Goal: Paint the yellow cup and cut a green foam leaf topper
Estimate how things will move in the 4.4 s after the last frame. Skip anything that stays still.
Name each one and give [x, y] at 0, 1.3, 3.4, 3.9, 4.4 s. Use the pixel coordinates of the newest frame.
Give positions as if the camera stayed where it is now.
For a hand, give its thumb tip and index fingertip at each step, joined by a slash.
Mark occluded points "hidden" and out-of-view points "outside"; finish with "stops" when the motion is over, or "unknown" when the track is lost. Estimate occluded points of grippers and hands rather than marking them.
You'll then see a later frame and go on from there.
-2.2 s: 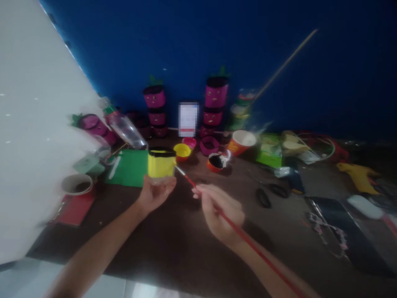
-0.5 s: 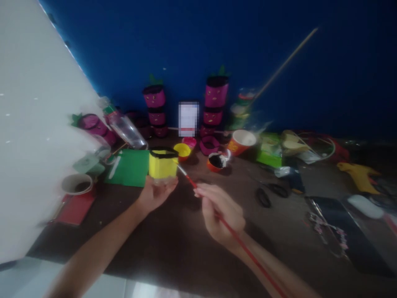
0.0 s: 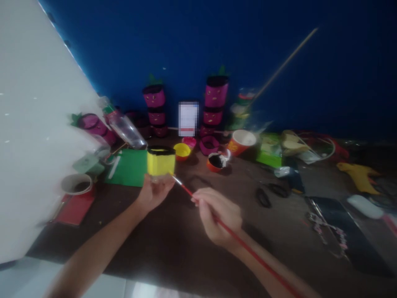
yellow painted plastic cup with black rim: [161, 164] [160, 166] hidden [147, 216] [159, 195]
long red paintbrush: [231, 233] [231, 227] [198, 220] [198, 215] [206, 209]
right hand: [204, 200]/[194, 201] [211, 202]/[199, 196] [167, 227]/[182, 187] [172, 239]/[180, 186] [181, 216]/[188, 179]

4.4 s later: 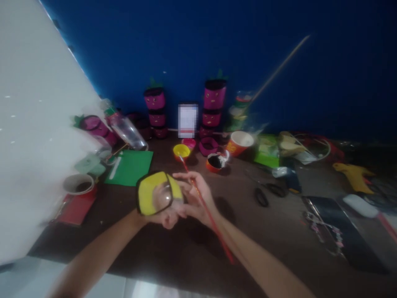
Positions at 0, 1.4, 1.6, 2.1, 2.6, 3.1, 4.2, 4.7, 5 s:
yellow painted plastic cup with black rim: [159, 195] [156, 163] [158, 159] stops
long red paintbrush: [205, 207] [233, 183] [239, 168] [214, 147] [235, 162] [236, 209] [231, 212] [230, 217] [232, 220]
left hand: [167, 180]/[180, 189] [143, 167]/[160, 163] [144, 164]/[161, 161] [145, 164]/[162, 161] [149, 165]/[163, 162] [159, 168]/[163, 161] [161, 169]/[162, 168] [164, 172]/[162, 171] [162, 170]/[161, 170]
right hand: [181, 214]/[188, 179] [212, 157]/[206, 155] [202, 152]/[201, 155] [192, 146]/[191, 152] [203, 150]/[201, 152] [199, 179]/[199, 181] [195, 183]/[193, 185] [196, 183]/[196, 187] [194, 187]/[195, 194]

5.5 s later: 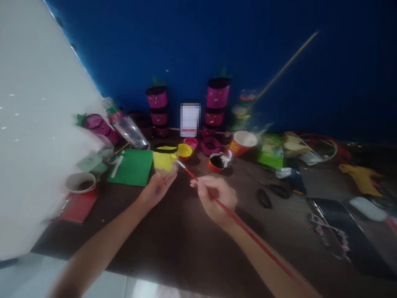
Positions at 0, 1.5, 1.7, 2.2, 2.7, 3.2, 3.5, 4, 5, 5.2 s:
long red paintbrush: [233, 215] [230, 218] [229, 219] [230, 223] [221, 222] [224, 230] [229, 230] [230, 223] [232, 226] [232, 227]
left hand: [162, 168]/[166, 162] [161, 168]/[165, 162] [161, 168]/[164, 160] [152, 167]/[163, 160] [156, 165]/[166, 161] [155, 167]/[165, 161] [155, 166]/[164, 161] [159, 168]/[166, 162] [157, 166]/[166, 161] [156, 165]/[166, 161]
right hand: [199, 182]/[199, 186] [195, 184]/[196, 184] [194, 185]/[194, 186] [194, 189]/[192, 191] [193, 191]/[186, 191] [191, 195]/[185, 196] [194, 195]/[189, 196] [197, 188]/[193, 187] [198, 193]/[194, 195] [198, 194]/[193, 195]

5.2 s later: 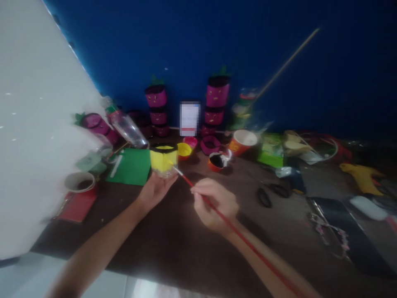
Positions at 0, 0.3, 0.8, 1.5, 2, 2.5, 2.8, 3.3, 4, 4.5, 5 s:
long red paintbrush: [231, 227] [228, 227] [233, 224] [230, 224] [242, 215] [214, 157] [209, 157] [244, 171] [235, 210] [238, 213] [241, 216]
left hand: [155, 164]/[165, 160] [156, 164]/[165, 159] [151, 165]/[167, 163] [156, 167]/[166, 162] [147, 167]/[163, 162] [150, 164]/[165, 162] [151, 164]/[165, 162] [152, 165]/[167, 164] stops
right hand: [197, 194]/[192, 194] [194, 195]/[189, 195] [200, 190]/[195, 186] [194, 189]/[190, 184] [205, 177]/[204, 172] [194, 152]/[191, 153] [192, 154]/[188, 156] [208, 156]/[206, 158] [197, 180]/[195, 178] [197, 183]/[194, 183] [197, 184]/[193, 186]

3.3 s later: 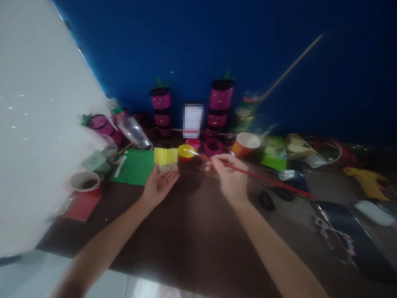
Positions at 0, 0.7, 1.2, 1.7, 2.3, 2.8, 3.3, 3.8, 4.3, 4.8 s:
long red paintbrush: [248, 173] [239, 211] [242, 215] [246, 218] [244, 219] [243, 219] [245, 221] [243, 215] [242, 217] [249, 221]
right hand: [212, 158]/[210, 160] [201, 181]/[200, 179] [201, 184]/[199, 185] [201, 185]/[198, 187] [200, 186]/[197, 187] [202, 183]/[199, 182] [202, 185]/[198, 185] [206, 179]/[200, 177] [199, 180]/[193, 181] [207, 180]/[200, 178]

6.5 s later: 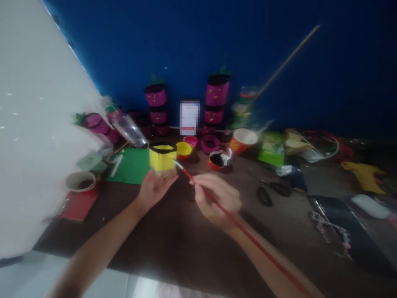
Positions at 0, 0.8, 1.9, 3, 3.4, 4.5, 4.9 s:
yellow painted plastic cup with black rim: [163, 158] [156, 154] [161, 155] [164, 157] [161, 157] [165, 159] [164, 159]
long red paintbrush: [237, 223] [233, 185] [206, 163] [237, 216] [237, 220] [230, 222] [230, 222]
left hand: [152, 164]/[165, 162] [144, 164]/[160, 161] [147, 164]/[164, 161] [153, 166]/[169, 165] [150, 165]/[163, 161] [152, 166]/[168, 164] [153, 167]/[168, 164]
right hand: [199, 185]/[192, 184] [206, 158]/[205, 155] [189, 154]/[186, 156] [194, 178]/[195, 178] [192, 184]/[191, 187] [193, 184]/[192, 184] [195, 183]/[194, 184]

